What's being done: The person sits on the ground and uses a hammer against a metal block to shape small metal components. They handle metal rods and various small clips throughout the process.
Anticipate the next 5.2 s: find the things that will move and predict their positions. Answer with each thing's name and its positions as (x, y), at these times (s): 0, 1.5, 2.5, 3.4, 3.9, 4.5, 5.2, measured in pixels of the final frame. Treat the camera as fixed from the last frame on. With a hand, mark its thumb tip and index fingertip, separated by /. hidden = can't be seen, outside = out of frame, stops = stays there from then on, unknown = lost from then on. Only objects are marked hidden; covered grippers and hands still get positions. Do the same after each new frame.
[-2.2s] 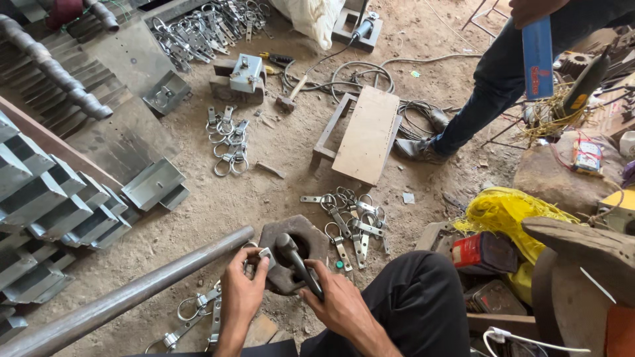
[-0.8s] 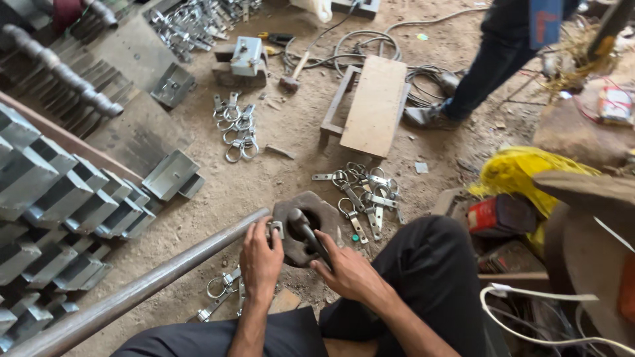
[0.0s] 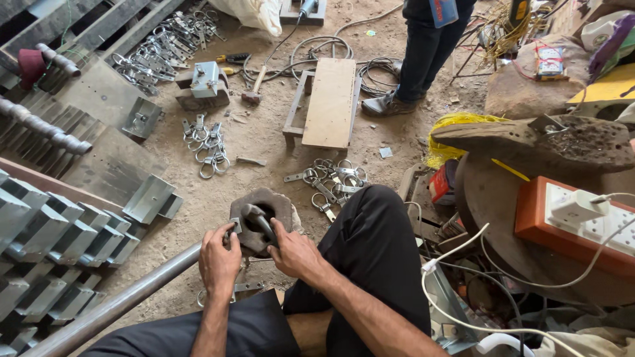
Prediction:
steel ball-peen hammer: (268, 229) (242, 239) (243, 214) (257, 237) (273, 249) stops
small square metal plate with a hole: (235, 225) hidden (236, 223) (219, 232) (210, 236) (212, 235) (214, 233)
left hand: (234, 234)/(232, 224) (188, 236)/(189, 229) (203, 234)/(201, 226) (235, 217)/(225, 225) (217, 228)/(213, 225) (219, 248)/(212, 238) (216, 230)/(213, 227)
right hand: (270, 249)/(276, 217) (264, 258)/(244, 225) (265, 236)/(249, 203) (265, 247)/(257, 217) (269, 259)/(271, 230) (268, 258)/(272, 229) (271, 252)/(273, 231)

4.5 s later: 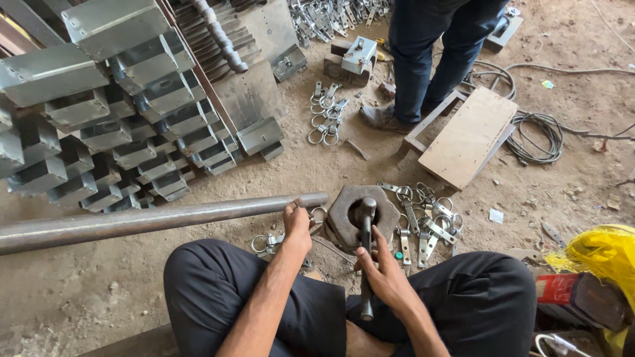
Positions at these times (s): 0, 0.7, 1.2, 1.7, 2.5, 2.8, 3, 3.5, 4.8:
small square metal plate with a hole: (314, 197) (318, 197) (363, 199) (377, 218) (371, 221) (370, 218) (371, 216) (390, 144) hidden
left hand: (305, 210)/(302, 198) (317, 195)/(315, 191) (357, 207)/(357, 195) (372, 227)/(374, 215) (369, 228)/(369, 217) (368, 226)/(369, 216) (368, 225)/(369, 214) (379, 229)/(363, 203) (347, 197)/(340, 184)
right hand: (359, 249)/(371, 226) (367, 247)/(374, 229) (379, 228)/(384, 207) (379, 227)/(374, 223) (379, 229)/(380, 217) (380, 228)/(379, 219) (383, 224)/(379, 218) (401, 143)/(398, 143) (403, 178)/(406, 177)

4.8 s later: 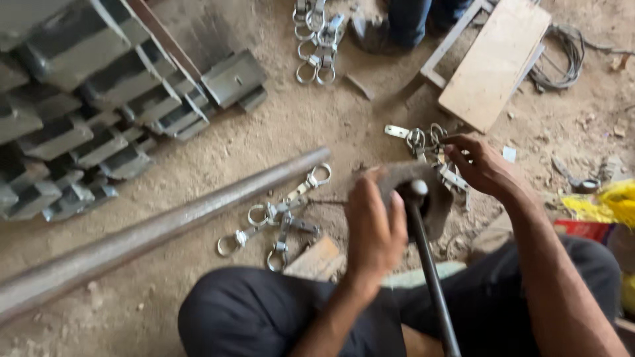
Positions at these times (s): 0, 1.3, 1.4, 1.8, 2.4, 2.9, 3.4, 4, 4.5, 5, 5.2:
small folded metal clip: hidden hidden hidden hidden hidden hidden hidden outside (472, 214) (452, 218) (458, 214)
left hand: (396, 196)/(381, 174) (380, 180)/(364, 172) (380, 181)/(364, 175) (371, 179)/(351, 172) (361, 169)/(347, 170) (362, 169)/(354, 173) (360, 168)/(350, 172) (398, 188)/(380, 160) (444, 235)/(442, 203) (452, 229)/(455, 204) (456, 226)/(453, 203)
right hand: (448, 150)/(446, 144) (419, 174)/(436, 174) (425, 174)/(438, 181) (467, 181)/(465, 167) outside outside outside outside (471, 218)/(479, 198) (460, 224)/(463, 201) (460, 225)/(462, 200)

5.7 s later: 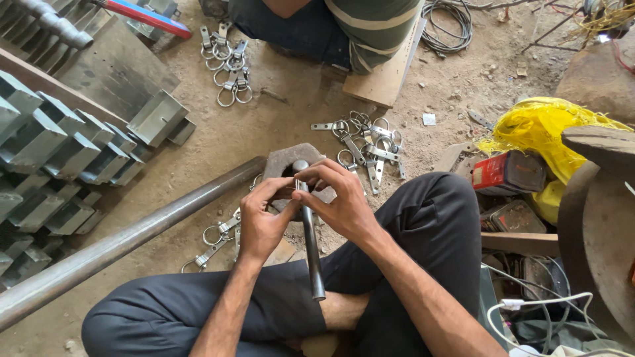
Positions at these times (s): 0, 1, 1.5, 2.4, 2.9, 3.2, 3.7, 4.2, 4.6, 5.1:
steel ball-peen hammer: (309, 225) (309, 225) (309, 225) (309, 225) (309, 225) (309, 225) (309, 225) (309, 225) (321, 218) (339, 196)
small folded metal clip: (301, 186) (295, 185) (292, 187) (293, 186) (293, 188) (293, 185) (293, 186) (292, 186) (256, 174) (294, 208)
left hand: (301, 195)/(295, 179) (302, 196)/(293, 179) (301, 197)/(289, 181) (299, 196)/(289, 179) (301, 195)/(292, 180) (300, 195)/(291, 172) (299, 196)/(291, 172) (297, 195)/(288, 172) (261, 180)/(256, 161) (301, 211)/(298, 201)
right hand: (295, 196)/(298, 175) (299, 187)/(296, 171) (304, 189)/(297, 175) (307, 188)/(304, 181) (305, 186)/(302, 178) (304, 186)/(302, 178) (305, 186)/(303, 181) (305, 184)/(303, 181) (308, 217)/(307, 184) (331, 199)/(332, 162)

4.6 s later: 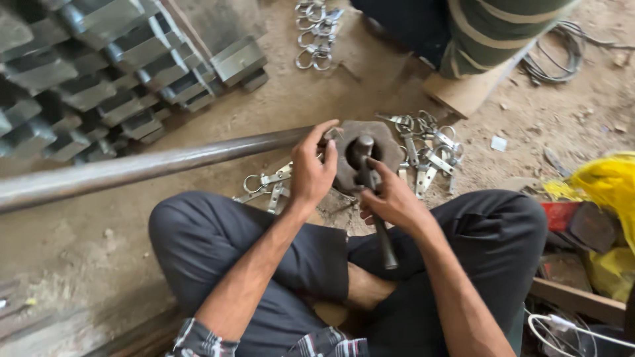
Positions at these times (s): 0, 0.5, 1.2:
steel ball-peen hammer: (375, 196) (403, 180) (405, 184)
small folded metal clip: (332, 134) (350, 180) (359, 189)
left hand: (334, 141)/(335, 122) (355, 184)/(356, 174) (340, 324)/(335, 312)
right hand: (362, 191)/(367, 161) (393, 180)/(403, 147) (393, 185)/(403, 152)

